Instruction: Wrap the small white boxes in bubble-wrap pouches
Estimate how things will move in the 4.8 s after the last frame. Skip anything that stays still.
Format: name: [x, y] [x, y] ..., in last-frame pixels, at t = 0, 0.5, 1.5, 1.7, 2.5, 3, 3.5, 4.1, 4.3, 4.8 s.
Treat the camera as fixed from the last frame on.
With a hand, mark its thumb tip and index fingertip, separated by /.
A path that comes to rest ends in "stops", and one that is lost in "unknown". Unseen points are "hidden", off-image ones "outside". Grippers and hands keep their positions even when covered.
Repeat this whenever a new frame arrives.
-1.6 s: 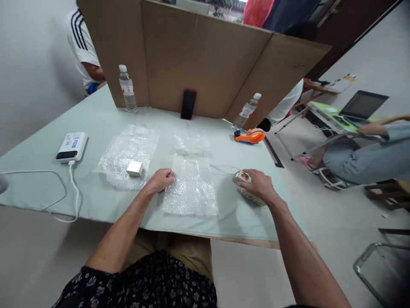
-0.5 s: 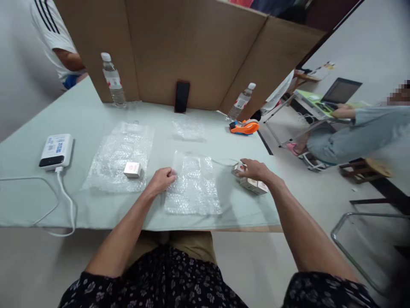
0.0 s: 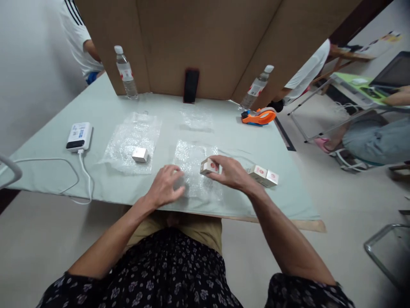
small white box with red logo: [209, 167] [195, 170] [200, 167] [202, 166] [201, 171] [200, 170] [194, 173] [195, 174] [196, 174] [198, 174]
clear bubble-wrap pouch: [197, 169] [195, 167] [198, 162] [199, 160] [199, 164] [199, 164] [198, 165] [197, 165] [201, 166] [206, 166]
left hand: [182, 186]/[185, 174] [180, 190]/[184, 192] [188, 179]/[189, 179] [191, 175]/[191, 175] [194, 174]/[192, 176] [197, 174]/[192, 173] [192, 168]/[189, 170] [178, 176]/[172, 175] [177, 175]/[175, 177] [190, 177]/[194, 175]
right hand: [209, 173]/[207, 165] [197, 178]/[193, 168] [204, 184]/[202, 176] [204, 174]/[204, 176] [205, 176]/[206, 179] [203, 180]/[198, 177] [196, 180]/[194, 177] [195, 180]/[195, 179] stops

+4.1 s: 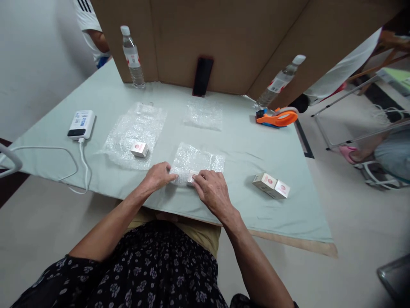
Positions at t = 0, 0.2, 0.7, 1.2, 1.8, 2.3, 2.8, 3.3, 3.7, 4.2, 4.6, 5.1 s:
small white box with red logo: [191, 178] [191, 178] [192, 179] [197, 180] [199, 180] [200, 183] [196, 181] [199, 181] [199, 182] [199, 183] [197, 181] [195, 181]
clear bubble-wrap pouch: [197, 166] [201, 167] [207, 169] [207, 170] [206, 171] [202, 170] [200, 169] [200, 170] [200, 172] [202, 175] [199, 175] [197, 179]
left hand: [176, 175]/[170, 173] [175, 174]/[172, 176] [187, 178]/[192, 177] [192, 181]/[195, 181] [193, 182]/[196, 181] [193, 182]/[196, 183] [194, 184]/[201, 166] [195, 179]/[199, 168] [196, 181]/[204, 172] [196, 181]/[204, 175] [194, 179]/[195, 161] [194, 179]/[195, 174]
right hand: [194, 181]/[194, 180] [194, 180]/[193, 180] [196, 183]/[193, 182] [212, 182]/[212, 180] [209, 182]/[216, 175] [204, 175]/[207, 179] [199, 185]/[194, 176] [208, 175]/[208, 171] [200, 162]/[205, 166] [205, 159]/[205, 163] [199, 173]/[197, 170] [196, 187]/[197, 173]

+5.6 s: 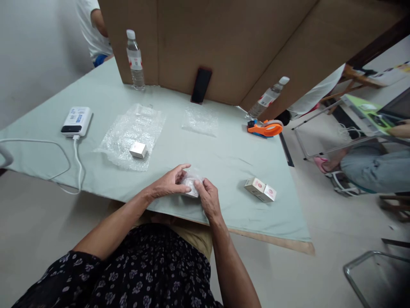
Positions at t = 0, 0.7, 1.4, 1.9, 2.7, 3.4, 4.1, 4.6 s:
small white box with red logo: [192, 187] [191, 182] [190, 184] [190, 186] [189, 185] [187, 182] [188, 179] [189, 176]
clear bubble-wrap pouch: [192, 184] [191, 179] [191, 181] [191, 183] [189, 184] [187, 182] [188, 179] [188, 177]
left hand: [190, 189]/[191, 166] [189, 189]/[191, 167] [188, 190]/[191, 166] [189, 188]/[191, 165] [188, 186]/[191, 170] [186, 179]/[189, 172] [186, 174]/[188, 169] [183, 176]/[185, 167]
right hand: [195, 181]/[193, 186] [188, 188]/[190, 181] [192, 189]/[197, 179] [205, 172]/[200, 171] [196, 171]/[196, 174] [193, 174]/[189, 178] [188, 186]/[187, 174] [188, 182]/[189, 172]

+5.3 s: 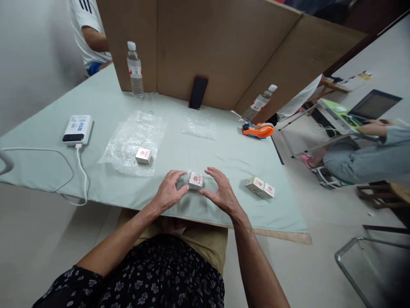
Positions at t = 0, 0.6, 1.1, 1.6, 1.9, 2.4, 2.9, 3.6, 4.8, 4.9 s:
small white box with red logo: [196, 181] [198, 181] [198, 184] [195, 179] [200, 179] [194, 182] [241, 157] [245, 157] stops
small white box with red logo: [256, 186] [256, 186] [256, 186] [256, 186] [256, 186] [256, 186] [256, 186] [256, 186] [231, 175] [214, 170]
clear bubble-wrap pouch: [194, 181] [196, 181] [198, 182] [197, 179] [200, 178] [194, 181] [240, 157] [244, 158] stops
clear bubble-wrap pouch: [199, 127] [199, 127] [199, 127] [199, 127] [199, 127] [199, 127] [199, 127] [202, 125] [197, 171] [196, 172]
left hand: [186, 186]/[187, 174] [194, 180]/[188, 164] [196, 187]/[196, 165] [192, 184]/[195, 161] [195, 180]/[197, 175] [193, 173]/[188, 179] [189, 177]/[190, 173] [188, 178]/[192, 177] [190, 206]/[192, 199] [190, 206]/[192, 199]
right hand: [200, 190]/[204, 172] [201, 182]/[201, 174] [205, 170]/[201, 172] [210, 160]/[207, 164] [205, 171]/[200, 172] [191, 191]/[194, 174] [237, 160]/[241, 151] [211, 140]/[208, 140] [229, 177]/[232, 171] [210, 174]/[214, 166]

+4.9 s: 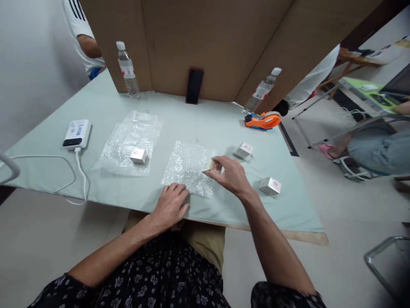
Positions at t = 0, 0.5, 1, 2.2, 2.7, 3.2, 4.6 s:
small white box with red logo: [209, 166] [193, 168] [194, 171] [193, 176] [193, 176] [190, 178] [195, 177]
clear bubble-wrap pouch: [190, 169] [185, 168] [193, 167] [194, 163] [195, 165] [193, 166] [207, 174]
left hand: [186, 203]/[189, 196] [175, 193]/[181, 190] [183, 172]/[186, 174] [190, 173]/[188, 178] [188, 174]/[187, 177] [175, 171]/[177, 165] [190, 177]/[192, 177]
right hand: [206, 170]/[210, 162] [196, 175]/[192, 161] [202, 173]/[198, 162] [195, 173]/[197, 177] [201, 170]/[201, 172] [189, 181]/[186, 176] [219, 188]/[222, 182]

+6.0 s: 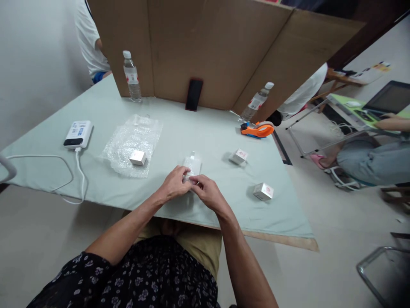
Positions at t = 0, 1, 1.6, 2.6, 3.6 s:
left hand: [190, 183]/[191, 173] [190, 183]/[195, 177] [188, 181]/[189, 165] [189, 179]/[189, 165] [189, 178]/[188, 161]
right hand: [193, 185]/[187, 180] [192, 165]/[198, 169] [193, 176]/[190, 175] [190, 176]/[189, 176] [194, 163]/[193, 166]

